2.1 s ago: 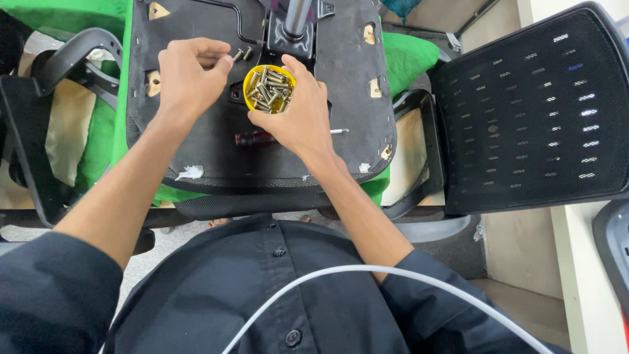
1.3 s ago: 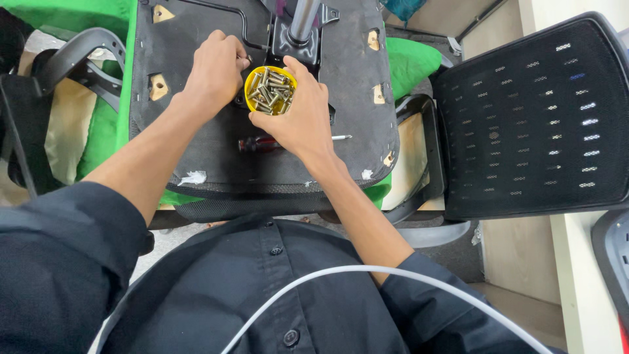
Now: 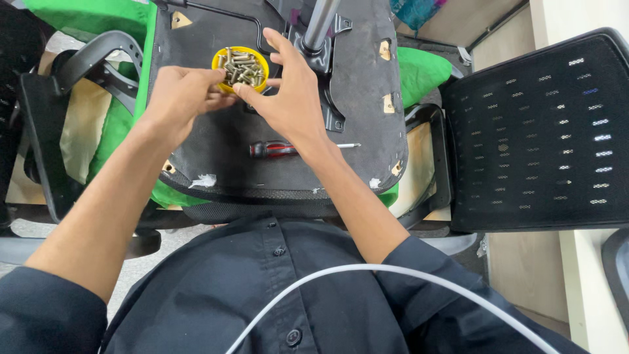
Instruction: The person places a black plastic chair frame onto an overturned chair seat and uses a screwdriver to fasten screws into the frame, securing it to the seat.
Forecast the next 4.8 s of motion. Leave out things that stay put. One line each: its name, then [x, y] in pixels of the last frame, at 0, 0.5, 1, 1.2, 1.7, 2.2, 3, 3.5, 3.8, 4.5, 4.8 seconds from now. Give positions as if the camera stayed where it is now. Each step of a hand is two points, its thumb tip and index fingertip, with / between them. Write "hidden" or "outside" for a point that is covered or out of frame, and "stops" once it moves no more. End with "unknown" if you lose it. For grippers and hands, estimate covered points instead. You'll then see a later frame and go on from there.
yellow cup of bolts: [241, 70] [221, 37] [225, 30] stops
black chair tilt mechanism with gas cylinder: [311, 51] [311, 51] [311, 51] [310, 43] [315, 30] [321, 18] [324, 7] [320, 2] outside outside outside
left hand: [220, 70]/[227, 84] [207, 49]/[205, 37] [234, 92]/[237, 86] [234, 94]/[237, 88] [232, 99]/[237, 93] [234, 101]/[238, 97] [213, 82]/[221, 86] [164, 9]/[166, 14] outside [217, 21]/[221, 20] [289, 103]/[286, 75]
right hand: [242, 88]/[268, 31] [299, 102]/[310, 77] [270, 71]/[341, 35] [276, 70]/[339, 34] [301, 70]/[343, 20] [319, 59]/[329, 1] [316, 73]/[357, 23] [298, 54]/[351, 32] [300, 56]/[334, 32] [308, 13]/outside outside

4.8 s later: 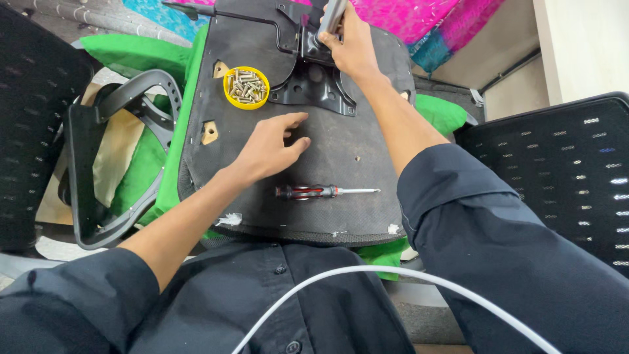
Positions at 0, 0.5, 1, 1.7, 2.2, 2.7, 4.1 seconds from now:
yellow cup of bolts: [247, 88] [247, 88] [247, 88] [247, 88] [247, 88] [247, 88] [271, 76]
black chair tilt mechanism with gas cylinder: [318, 46] [331, 53] [341, 49] [321, 38] [340, 51] stops
red and black screwdriver: [316, 192] [316, 192] [316, 192] [316, 192] [316, 192] [316, 192] [336, 158]
left hand: [306, 137]/[305, 111] [307, 152]/[305, 114] [308, 161]/[310, 125] [312, 159]/[313, 132] [315, 156]/[318, 138] [316, 203]/[322, 164] [283, 92]/[252, 63]
right hand: [321, 36]/[330, 8] [337, 42]/[354, 21] [344, 34]/[369, 22] [320, 23]/[342, 11] [348, 63]/[351, 48] [339, 201]/[339, 166] [331, 137]/[325, 149]

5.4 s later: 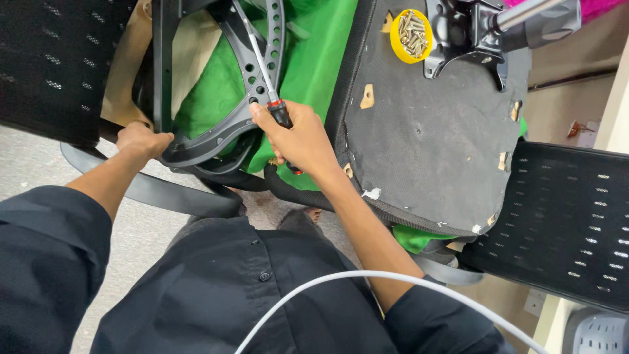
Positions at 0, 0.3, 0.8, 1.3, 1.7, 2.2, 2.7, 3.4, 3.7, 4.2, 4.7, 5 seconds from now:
red and black screwdriver: [278, 112] [281, 98] [297, 115] [322, 133] [359, 146] [535, 164] [562, 132] [529, 86] [517, 101] [554, 165] outside [585, 225]
black plastic armrest frame with holes: [211, 74] [195, 70] [207, 56] [178, 33] [199, 24] [380, 62] [428, 80] [376, 106] [363, 109] [384, 114] stops
left hand: [173, 140]/[150, 138] [172, 140]/[153, 144] [174, 127]/[174, 127] [135, 118]/[137, 115] [151, 133]/[157, 110] [288, 146]/[288, 119] [260, 34]/[282, 10] [268, 96]/[241, 136] [268, 105]/[231, 138] [354, 88]/[333, 108] [308, 91]/[309, 85] [286, 109]/[288, 74]
right hand: [252, 108]/[262, 130] [255, 98]/[262, 121] [271, 90]/[270, 108] [288, 92]/[289, 107] [316, 78]/[308, 98] [408, 94]/[412, 98] [469, 107]/[471, 103] [454, 90]/[472, 89] [446, 99]/[463, 88] [459, 154]/[477, 101] [457, 146]/[479, 121] [413, 113]/[431, 87]

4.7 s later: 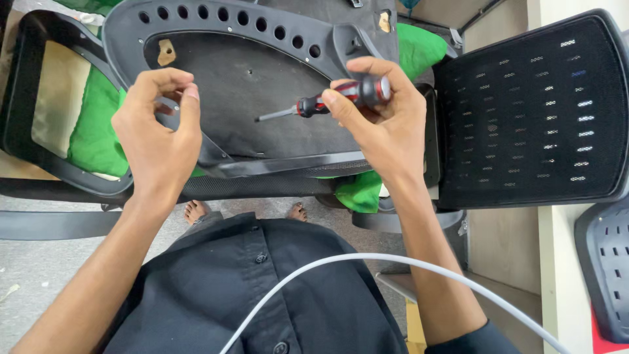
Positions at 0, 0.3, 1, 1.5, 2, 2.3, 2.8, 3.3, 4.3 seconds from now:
red and black screwdriver: [329, 101] [267, 92] [235, 85] [226, 90] [227, 96] [233, 107] [260, 116] [262, 119] [286, 143]
left hand: [190, 91]/[188, 85] [186, 115]/[169, 82] [185, 118]/[189, 108] [186, 121]/[190, 109] [186, 121]/[190, 111] [185, 121]/[190, 111] [191, 127]/[202, 121] [223, 134]/[212, 136] [216, 121]/[210, 130]
right hand: [329, 96]/[349, 67] [261, 76]/[273, 48] [214, 87]/[220, 43] [210, 103]/[204, 56] [213, 117]/[201, 69] [231, 132]/[227, 55] [222, 135]/[237, 84] [255, 136]/[243, 90] [256, 152]/[270, 112]

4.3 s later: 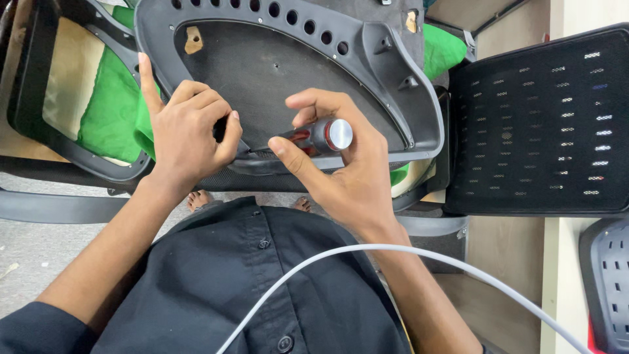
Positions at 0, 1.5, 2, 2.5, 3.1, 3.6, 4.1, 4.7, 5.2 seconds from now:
red and black screwdriver: [307, 141] [307, 131] [331, 125] [339, 125] [350, 121] stops
left hand: [231, 114]/[224, 124] [231, 115]/[223, 124] [232, 147]/[236, 135] [235, 149]/[244, 148] [227, 156]/[246, 145] [234, 157]/[243, 148] [221, 148]/[256, 145] [240, 150]/[242, 149] [249, 151]/[251, 138]
right hand: [276, 148]/[292, 108] [294, 143]/[311, 91] [323, 135]/[352, 81] [331, 133]/[363, 79] [343, 128]/[377, 78] stops

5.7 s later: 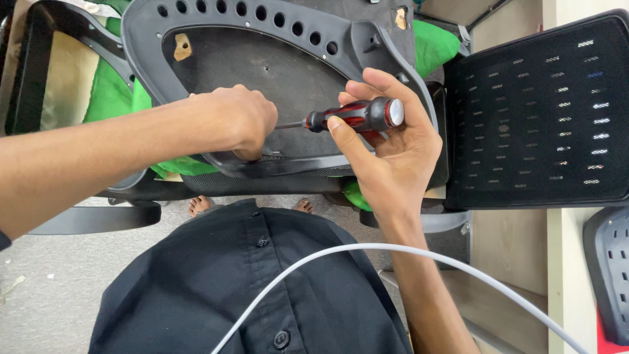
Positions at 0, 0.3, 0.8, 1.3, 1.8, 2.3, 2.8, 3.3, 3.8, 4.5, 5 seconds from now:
red and black screwdriver: [342, 118] [342, 118] [344, 115] [344, 116] [348, 116] [360, 112] [306, 87] [213, 35] [201, 36] [207, 31] [176, 22]
left hand: [241, 150]/[245, 141] [241, 153]/[245, 136] [235, 153]/[231, 143] [241, 154]/[234, 142] [270, 124]/[248, 108] [260, 88]/[253, 82] [169, 100]/[135, 75] [174, 95]/[142, 61] [173, 97]/[145, 66] stops
right hand: [334, 125]/[368, 76] [336, 125]/[369, 76] [336, 121]/[372, 72] [335, 123]/[371, 72] [340, 121]/[376, 72] [353, 115]/[390, 73] [296, 90]/[338, 46] [194, 33]/outside [180, 36]/outside [187, 32]/outside [148, 34]/outside

